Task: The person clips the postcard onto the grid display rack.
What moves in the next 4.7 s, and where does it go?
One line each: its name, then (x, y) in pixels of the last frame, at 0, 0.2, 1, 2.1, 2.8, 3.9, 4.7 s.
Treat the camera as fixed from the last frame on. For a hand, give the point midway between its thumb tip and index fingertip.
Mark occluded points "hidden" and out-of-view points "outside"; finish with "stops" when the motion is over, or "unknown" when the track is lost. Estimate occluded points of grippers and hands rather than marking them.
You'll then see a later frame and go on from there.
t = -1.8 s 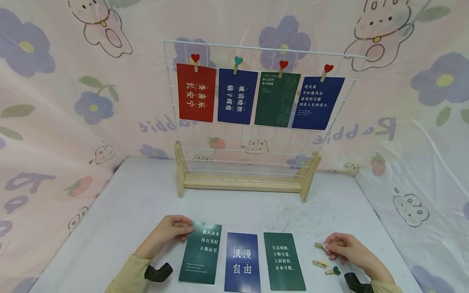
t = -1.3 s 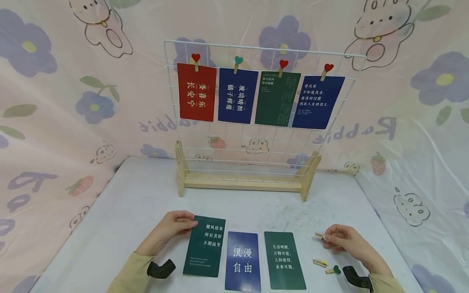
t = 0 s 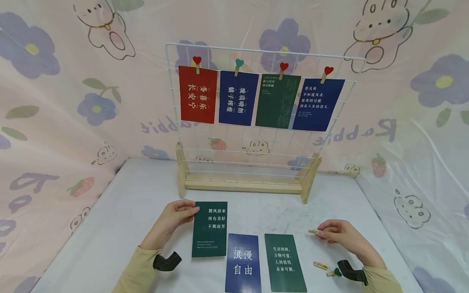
dark green postcard with text 微风徐来: (210, 230) (211, 227) (209, 213) (208, 191) (212, 167) (217, 159) (216, 157)
wooden clip with pale heart: (314, 231) (310, 229) (294, 210) (262, 185) (239, 156) (224, 140) (219, 137)
left hand: (199, 209) (200, 207) (197, 194) (196, 174) (200, 152) (204, 143) (204, 140)
right hand: (321, 233) (318, 228) (300, 208) (266, 183) (243, 154) (229, 136) (222, 132)

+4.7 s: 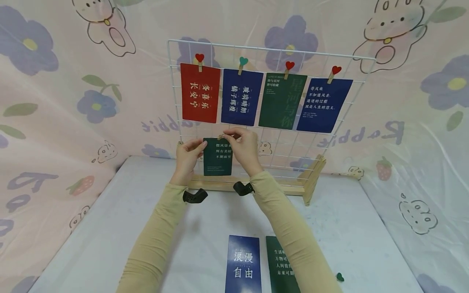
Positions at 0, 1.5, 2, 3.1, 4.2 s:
left hand: (206, 140) (205, 140) (203, 142) (209, 172) (228, 212)
right hand: (225, 133) (224, 133) (226, 133) (259, 167) (303, 197)

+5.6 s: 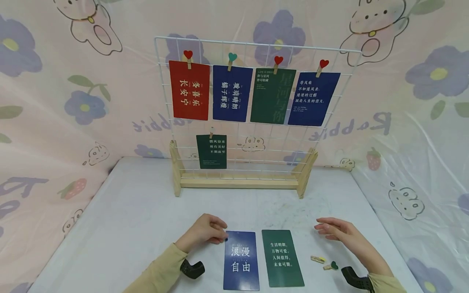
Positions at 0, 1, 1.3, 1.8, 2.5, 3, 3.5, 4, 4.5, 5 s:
blue postcard with text 浪漫自由: (241, 260) (241, 260) (241, 260) (241, 255) (238, 252) (240, 252) (238, 246) (238, 238) (241, 224) (241, 213)
wooden clip with yellow heart: (317, 259) (317, 259) (317, 259) (317, 259) (315, 258) (316, 260) (314, 253) (314, 242) (304, 222) (290, 210)
left hand: (229, 234) (229, 236) (228, 237) (226, 234) (225, 230) (226, 229) (225, 222) (223, 215) (227, 202) (229, 192)
right hand: (324, 223) (328, 248) (326, 249) (325, 251) (321, 255) (321, 258) (320, 252) (320, 240) (307, 218) (296, 211)

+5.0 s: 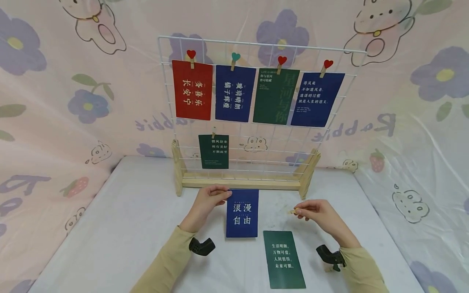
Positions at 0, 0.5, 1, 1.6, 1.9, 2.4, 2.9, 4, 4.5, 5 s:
blue postcard with text 浪漫自由: (243, 213) (242, 207) (241, 200) (244, 187) (247, 180) (250, 170) (252, 162) (252, 156) stops
wooden clip with yellow heart: (292, 212) (287, 203) (282, 193) (273, 175) (269, 165) (266, 156) (268, 147) (265, 135) (263, 135) (261, 136)
left hand: (231, 193) (231, 188) (232, 183) (234, 170) (236, 164) (239, 153) (242, 145) (244, 140) stops
right hand: (299, 212) (292, 203) (284, 189) (276, 172) (273, 162) (273, 151) (275, 144) (271, 131) (270, 130) (267, 132)

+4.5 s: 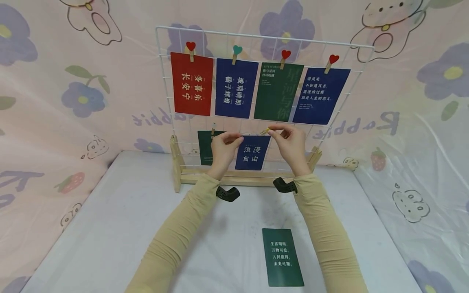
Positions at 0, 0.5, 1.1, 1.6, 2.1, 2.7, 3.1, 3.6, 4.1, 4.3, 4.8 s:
left hand: (244, 136) (245, 134) (245, 134) (242, 136) (238, 140) (248, 170) (257, 193) (258, 212) (261, 223) (262, 229) (265, 231)
right hand: (271, 128) (268, 129) (264, 130) (267, 130) (275, 135) (291, 160) (303, 179) (319, 200) (329, 215) (333, 223) (339, 244)

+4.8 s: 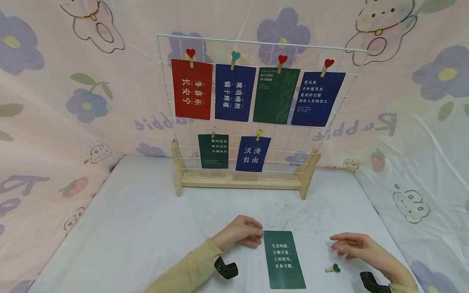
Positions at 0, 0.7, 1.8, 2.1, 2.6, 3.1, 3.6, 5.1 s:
green postcard with text 生活明朗: (284, 260) (284, 260) (283, 256) (278, 248) (273, 237) (270, 233) (267, 230) (266, 203)
wooden clip with green heart: (333, 269) (333, 269) (333, 269) (333, 269) (332, 267) (331, 268) (325, 252) (306, 203)
left hand: (265, 233) (267, 236) (266, 235) (262, 228) (259, 216) (256, 213) (253, 210) (253, 187)
right hand: (340, 245) (340, 256) (337, 258) (338, 262) (337, 265) (337, 269) (333, 252) (314, 202)

